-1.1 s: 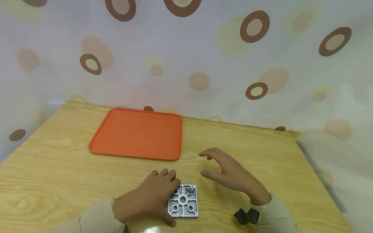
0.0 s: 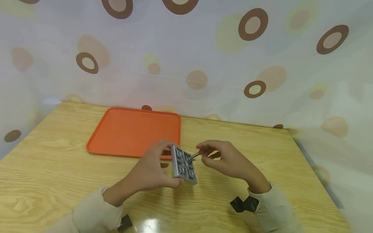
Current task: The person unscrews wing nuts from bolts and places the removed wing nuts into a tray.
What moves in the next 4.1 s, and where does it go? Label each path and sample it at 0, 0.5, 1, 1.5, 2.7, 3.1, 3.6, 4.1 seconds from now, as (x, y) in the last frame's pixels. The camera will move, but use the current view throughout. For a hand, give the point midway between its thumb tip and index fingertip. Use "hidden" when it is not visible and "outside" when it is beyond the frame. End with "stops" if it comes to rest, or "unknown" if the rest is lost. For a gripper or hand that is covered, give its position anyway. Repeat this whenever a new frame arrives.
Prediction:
square metal plate with bolt: (184, 164) (182, 156) (179, 159) (179, 161) (180, 162) stops
left hand: (186, 163) (183, 151) (184, 155) (184, 158) (187, 162) stops
right hand: (202, 152) (194, 152) (190, 154) (188, 159) (190, 158) (190, 160) (191, 155) (192, 156)

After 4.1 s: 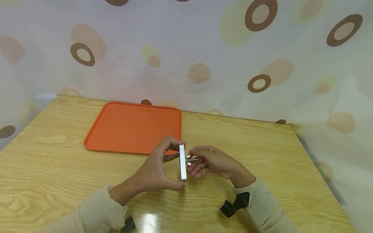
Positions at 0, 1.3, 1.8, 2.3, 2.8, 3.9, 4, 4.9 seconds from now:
right hand: (194, 153) (193, 158) (193, 160) (194, 161) (197, 153) stops

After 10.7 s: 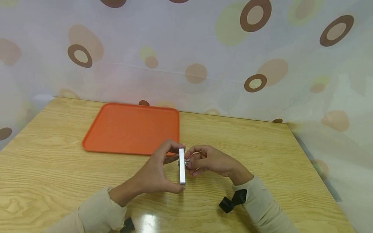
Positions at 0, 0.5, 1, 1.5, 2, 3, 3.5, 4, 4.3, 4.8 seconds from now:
right hand: (192, 161) (194, 154) (193, 158) (193, 159) (194, 162) (195, 154) (193, 157) (193, 160) (194, 162) (195, 154)

